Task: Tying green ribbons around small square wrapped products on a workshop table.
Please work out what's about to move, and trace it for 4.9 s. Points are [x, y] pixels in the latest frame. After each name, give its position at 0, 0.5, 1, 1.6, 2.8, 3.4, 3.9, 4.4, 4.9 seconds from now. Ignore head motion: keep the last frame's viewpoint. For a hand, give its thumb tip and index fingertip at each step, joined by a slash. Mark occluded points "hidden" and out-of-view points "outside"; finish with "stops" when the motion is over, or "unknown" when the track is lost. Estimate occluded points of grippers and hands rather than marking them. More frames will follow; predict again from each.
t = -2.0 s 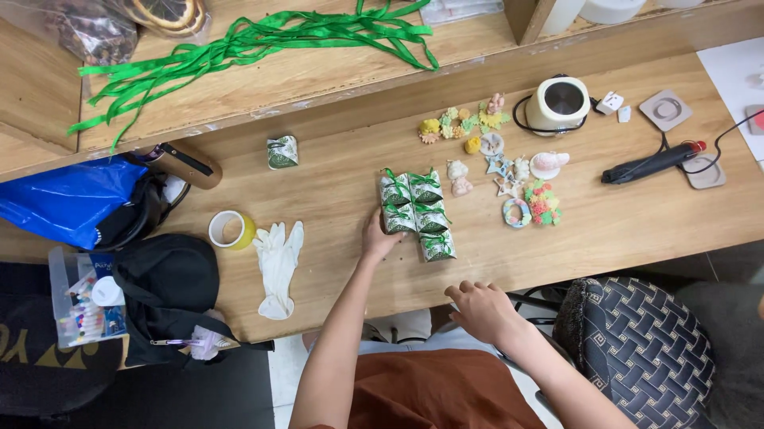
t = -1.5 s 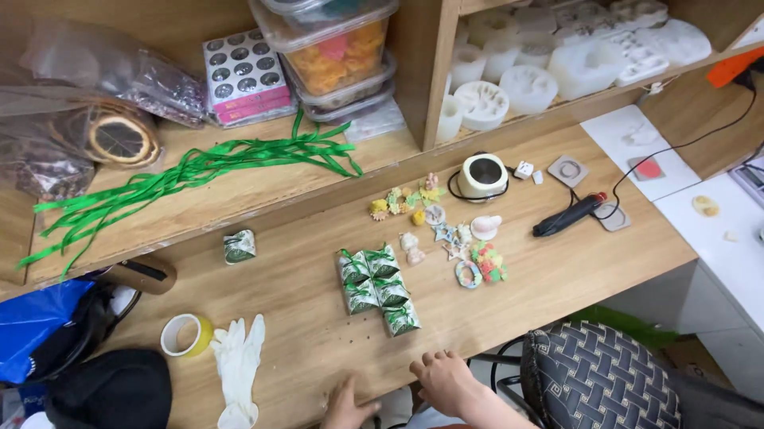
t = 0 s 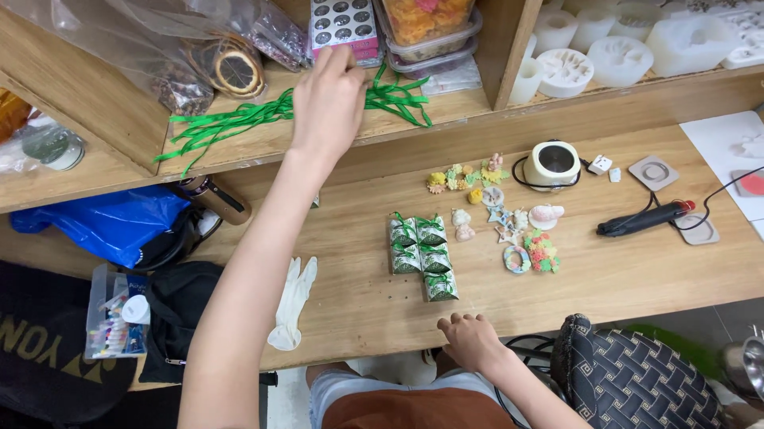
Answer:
small square green-and-white gift box: [315, 200] [315, 200] [315, 200] [315, 200] [315, 200] [333, 219] [344, 230] [378, 293] [367, 308]
green satin ribbon: hidden [248, 37] [344, 175] [428, 295] [410, 322] [434, 312] [560, 264] [446, 255] [419, 284]
left hand: [359, 88]/[362, 82] outside unknown
right hand: [450, 350]/[447, 329] [451, 359]/[448, 336] [440, 317]/[452, 275] [440, 304]/[420, 292] [412, 325]/[416, 322] [424, 336]/[433, 337] [547, 282]/[533, 276] [447, 255]/[434, 266] [413, 287]/[411, 285]

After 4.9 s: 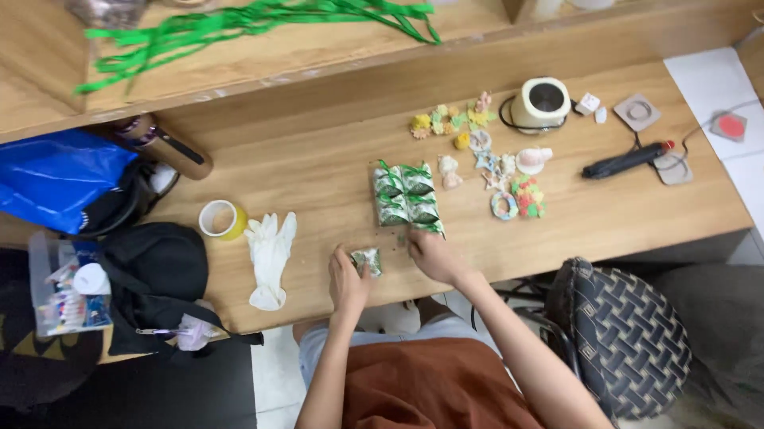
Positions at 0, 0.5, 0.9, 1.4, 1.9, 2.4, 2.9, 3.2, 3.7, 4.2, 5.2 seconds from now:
green satin ribbon: [413, 235] [389, 257] [388, 250] [387, 255] [389, 252] [385, 257] [382, 275] [387, 259] [366, 258] [373, 249] hidden
left hand: [365, 258]/[344, 241] [355, 268]/[353, 255] [355, 270]/[349, 256] [360, 269]/[355, 253] [360, 264]/[355, 264] [315, 259]/[327, 252] [307, 267]/[311, 262] [322, 260]/[328, 252] [374, 263]/[369, 249] [377, 256]/[373, 251] unknown
right hand: [408, 239]/[405, 237] [395, 251]/[399, 257] [391, 249]/[397, 249] [385, 253]/[392, 252] [379, 257]/[384, 252] [434, 260]/[433, 258] [443, 269]/[444, 267] [436, 255]/[436, 250] [386, 252]/[387, 228] [391, 229]/[392, 221] [368, 266]/[367, 263]

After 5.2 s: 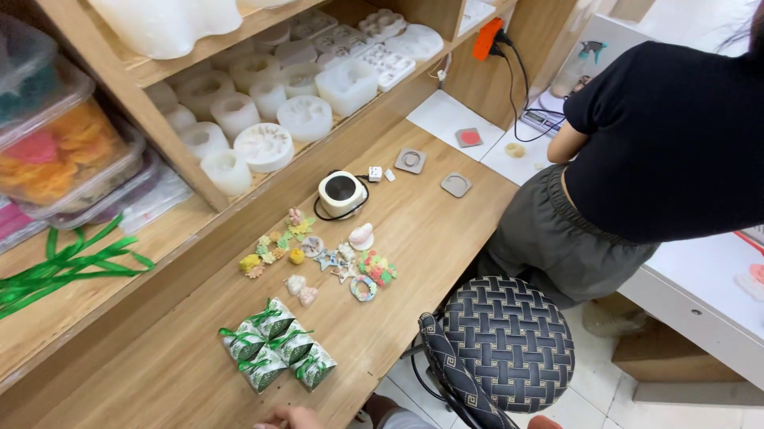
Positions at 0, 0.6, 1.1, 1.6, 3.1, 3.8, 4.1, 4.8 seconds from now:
green satin ribbon: hidden hidden outside outside outside outside outside [263, 428]

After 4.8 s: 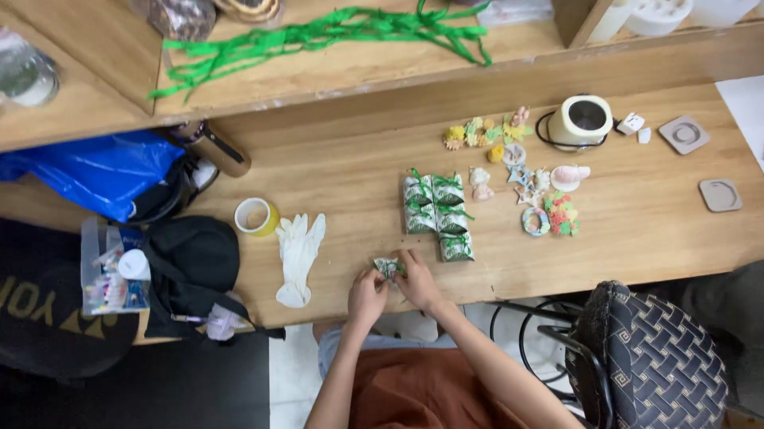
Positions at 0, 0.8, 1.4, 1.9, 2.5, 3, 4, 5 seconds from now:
left hand: [387, 280]/[380, 281] [375, 268]/[376, 274] [383, 268]/[386, 262] [381, 267]/[373, 262] [382, 273]/[387, 267] [393, 277]/[392, 273] [384, 287]/[387, 281] [387, 274]/[384, 271]
right hand: [395, 273]/[395, 254] [402, 268]/[408, 268] [403, 267]/[399, 265] [401, 269]/[397, 254] [400, 268]/[396, 263] [392, 269]/[390, 265] [394, 274]/[395, 273] [394, 263]/[398, 263]

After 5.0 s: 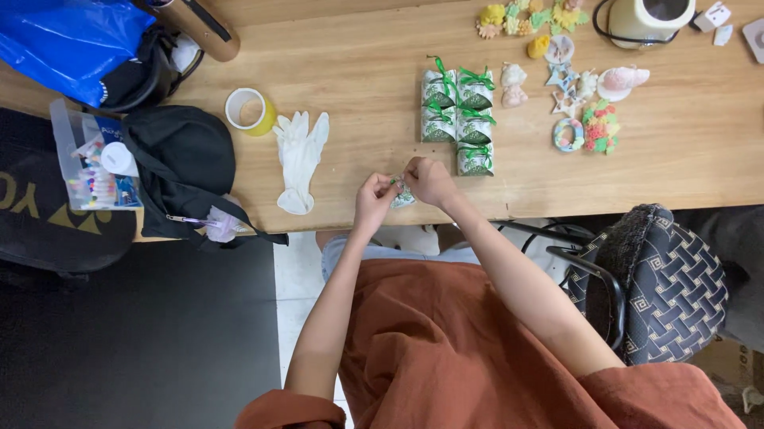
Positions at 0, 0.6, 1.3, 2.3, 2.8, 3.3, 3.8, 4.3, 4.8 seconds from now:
small square green-and-white gift box: [402, 193] [400, 191] [396, 192] [400, 193] [400, 193] [400, 193] [400, 193] [400, 193] [415, 181]
green satin ribbon: [399, 185] [400, 189] [399, 188] [397, 193] [396, 192] [394, 192] [401, 189] [404, 189] [414, 177]
left hand: [397, 185]/[394, 183] [394, 185]/[395, 182] [390, 189]/[392, 181] [390, 188]/[387, 179] [388, 189]/[386, 182] [388, 189]/[387, 184] [383, 193]/[384, 190] [388, 202]/[372, 180] [411, 201]/[401, 164]
right hand: [406, 174]/[409, 174] [409, 177]/[416, 174] [398, 197]/[397, 178] [401, 194]/[395, 178] [401, 187]/[399, 181] [402, 186]/[399, 180] [417, 188]/[422, 184] [429, 191]/[430, 179] [458, 204]/[455, 195]

